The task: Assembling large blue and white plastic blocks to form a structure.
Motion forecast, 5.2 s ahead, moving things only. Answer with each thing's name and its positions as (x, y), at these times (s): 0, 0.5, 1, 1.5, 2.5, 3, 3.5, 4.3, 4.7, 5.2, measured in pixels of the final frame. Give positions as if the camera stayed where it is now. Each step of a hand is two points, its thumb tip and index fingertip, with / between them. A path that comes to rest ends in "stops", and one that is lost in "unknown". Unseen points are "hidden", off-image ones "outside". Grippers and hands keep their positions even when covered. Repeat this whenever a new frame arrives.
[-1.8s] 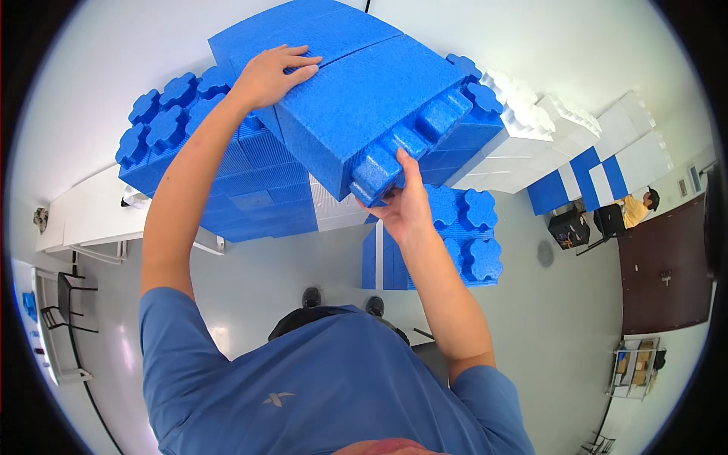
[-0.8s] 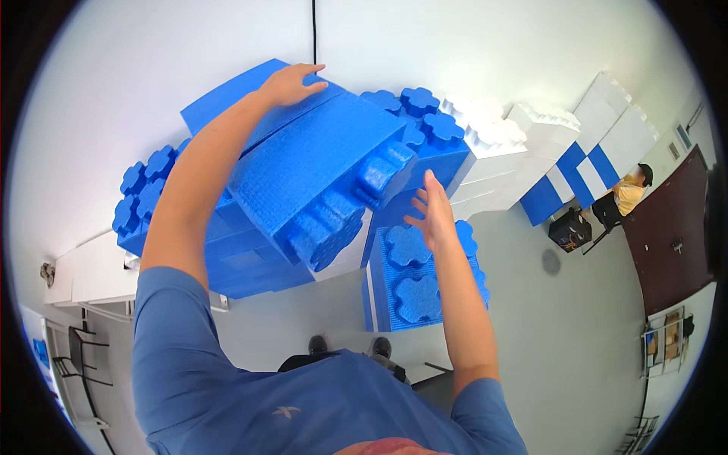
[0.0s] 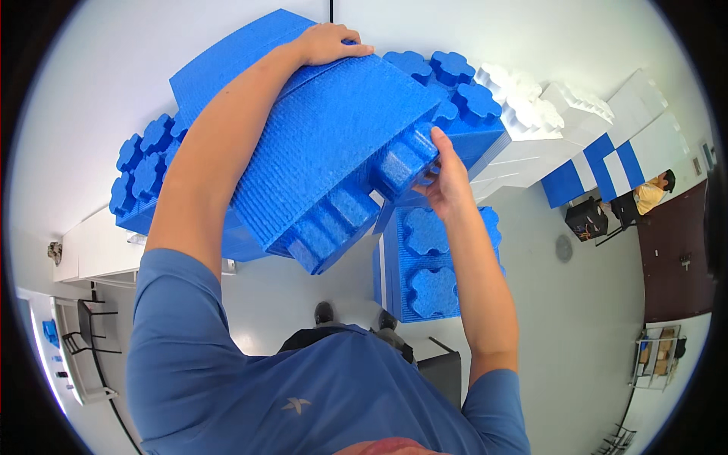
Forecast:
blue two-stud block: (336, 148) (340, 149) (327, 148) (321, 154) (332, 152) (343, 155) (342, 179) (554, 242) (527, 224) (504, 230)
blue two-stud block: (253, 71) (256, 67) (274, 69) (266, 77) (280, 72) (267, 75) (264, 75) (283, 110) stops
left hand: (368, 52)/(355, 49) (372, 55)/(358, 53) (309, 71)/(303, 47) (274, 100)/(273, 81) (296, 87)/(282, 70) (366, 64)/(367, 47) (363, 55)/(363, 41) (432, 288)/(459, 225) (449, 263)/(432, 178) (442, 219)/(413, 178)
right hand: (435, 130)/(421, 137) (439, 146)/(425, 147) (349, 230)/(376, 209) (320, 222)/(341, 207) (409, 230)/(413, 215) (438, 143)/(429, 152) (447, 198)/(440, 194) (603, 324)/(587, 304) (589, 278)/(582, 262) (561, 241)/(583, 230)

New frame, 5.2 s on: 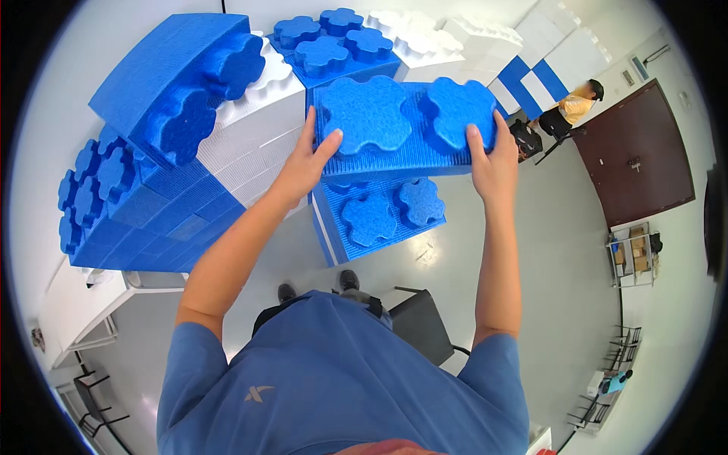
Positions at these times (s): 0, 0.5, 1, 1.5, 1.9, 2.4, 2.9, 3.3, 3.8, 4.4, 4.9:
blue two-stud block: (404, 127) (383, 135) (383, 135) (386, 140) (384, 142) (376, 142) (385, 144) (385, 144) (382, 146) stops
left hand: (341, 133)/(312, 113) (349, 152)/(316, 130) (344, 162)/(314, 135) (392, 111)/(377, 88) (398, 118)/(382, 95) (385, 120)/(372, 98) (387, 124)/(375, 99) (386, 126)/(374, 102) (388, 123)/(375, 103) (378, 126)/(369, 108) (365, 110)/(359, 98)
right hand: (470, 127)/(493, 117) (433, 117)/(448, 107) (433, 121)/(448, 107) (423, 96)/(438, 83) (415, 100)/(426, 91) (407, 102)/(419, 91) (405, 85)/(421, 65) (403, 91)/(419, 75) (407, 89)/(422, 74) (406, 90)/(420, 73) (408, 92)/(424, 79)

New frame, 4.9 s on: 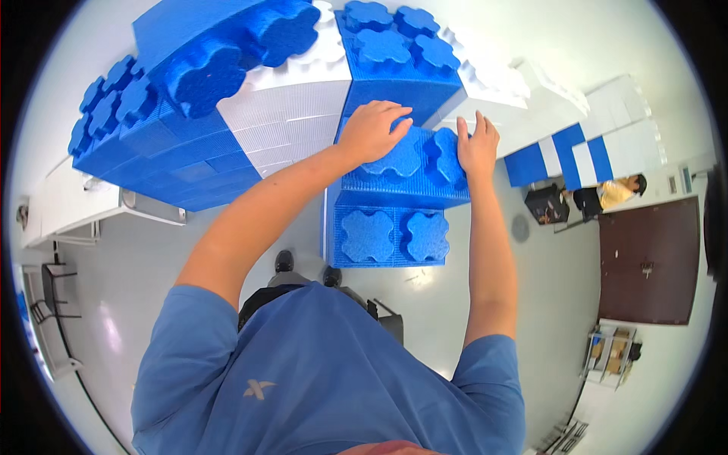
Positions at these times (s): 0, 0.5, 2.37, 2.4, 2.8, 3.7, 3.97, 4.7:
blue two-stud block: (407, 165) (422, 171) (446, 163) stops
blue two-stud block: (227, 48) (227, 48) (227, 48) (227, 48) (226, 29) (222, 78) (228, 87) (234, 75)
blue two-stud block: (171, 17) (171, 17) (171, 17) (171, 17) (165, 9) (143, 44) (144, 37) (112, 58)
left hand: (408, 124)/(408, 109) (428, 125)/(421, 98) (181, 110)/(183, 102) (185, 110)/(180, 103) (213, 120)/(191, 89) (80, 114)/(103, 93) (76, 107)/(100, 83) unknown
right hand: (461, 121)/(482, 113) (458, 125)/(476, 110) (244, 63)/(273, 72) (241, 59)/(269, 70) (231, 45)/(258, 67) (267, 147)/(279, 126) (269, 166)/(287, 132) (271, 225)/(337, 149)

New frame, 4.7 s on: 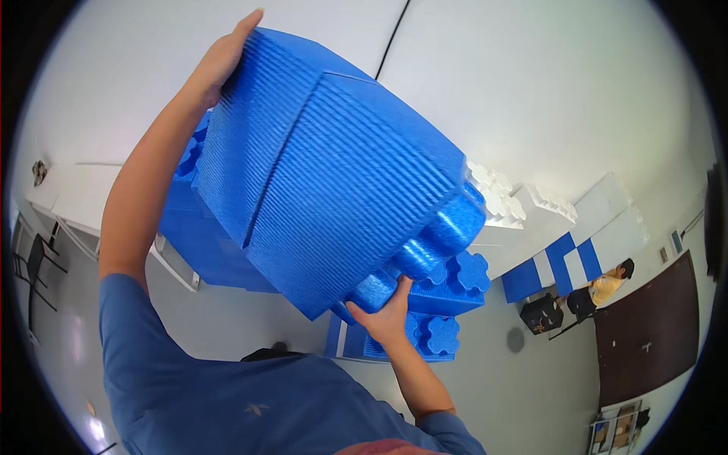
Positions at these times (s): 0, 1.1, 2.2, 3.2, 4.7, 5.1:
blue two-stud block: (358, 193) (365, 188) (370, 183) (383, 155) (352, 168) (366, 144)
blue two-stud block: (259, 125) (291, 85) (275, 119) (299, 56) (263, 104) (295, 47)
left hand: (255, 14)/(252, 36) (231, 35)/(243, 57) (279, 35)/(281, 57) (178, 26)/(235, 24) (275, 13)/(276, 40) outside/(259, 18)
right hand: (350, 303)/(402, 258) (397, 264)/(446, 221) (365, 309)/(422, 273) (446, 215)/(419, 194) (362, 287)/(377, 262) (450, 206)/(432, 189)

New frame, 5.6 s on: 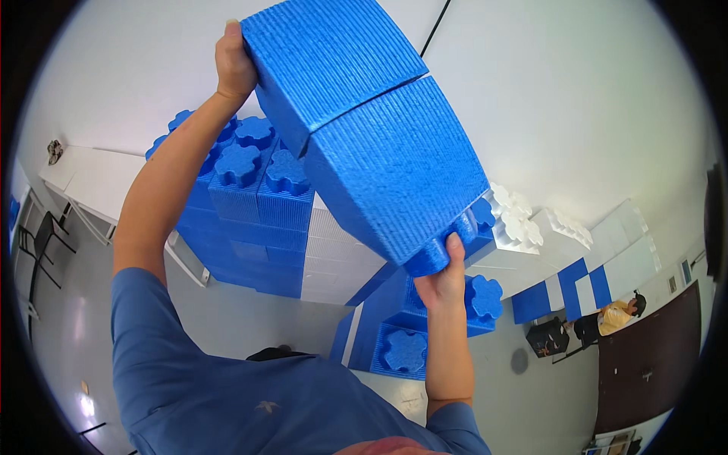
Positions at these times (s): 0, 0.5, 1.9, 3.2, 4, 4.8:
blue two-stud block: (398, 171) (383, 183) (510, 334) (449, 351) (446, 354) (442, 354)
blue two-stud block: (330, 63) (298, 81) (297, 124) (293, 134) stops
left hand: (231, 20)/(265, 38) (281, 25)/(273, 51) (231, 112)/(234, 111) (418, 351)/(435, 330) (461, 359)/(469, 329) (465, 352)/(466, 326)
right hand: (462, 234)/(434, 209) (419, 253)/(473, 211) (520, 410)/(545, 386) (443, 355)/(463, 341) (486, 336)/(504, 317) (484, 336)/(498, 322)

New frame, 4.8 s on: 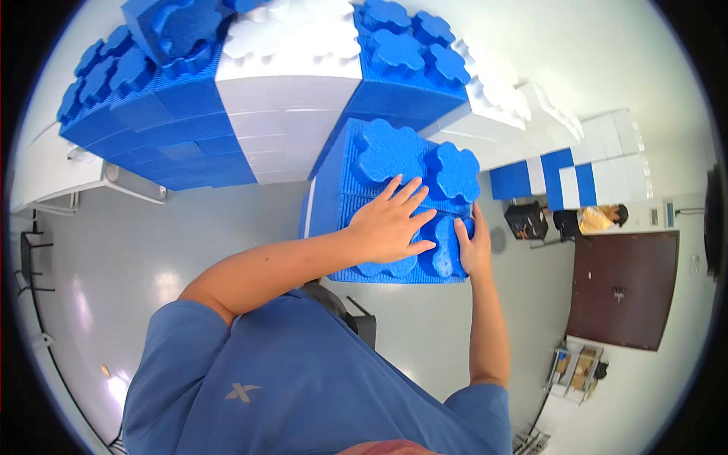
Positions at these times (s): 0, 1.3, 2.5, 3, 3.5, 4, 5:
blue two-stud block: (412, 167) (419, 165) (238, 136) (126, 146) (80, 146) stops
blue two-stud block: (404, 245) (442, 272) (198, 261) (102, 244) (67, 219) stops
blue block tower with white stripe: (322, 210) hidden (235, 285) (186, 248) (155, 221) stops
left hand: (431, 247)/(432, 211) (431, 208)/(436, 170) (168, 205)/(198, 195) (82, 207)/(95, 194) (67, 253)/(78, 245) (89, 254)/(99, 249) (226, 214)/(226, 212)
right hand: (458, 222)/(477, 205) (449, 200)/(474, 173) (342, 208)/(324, 197) (186, 190)/(181, 189) (290, 245)/(294, 241) (342, 274)/(347, 270) (378, 311)/(376, 314)

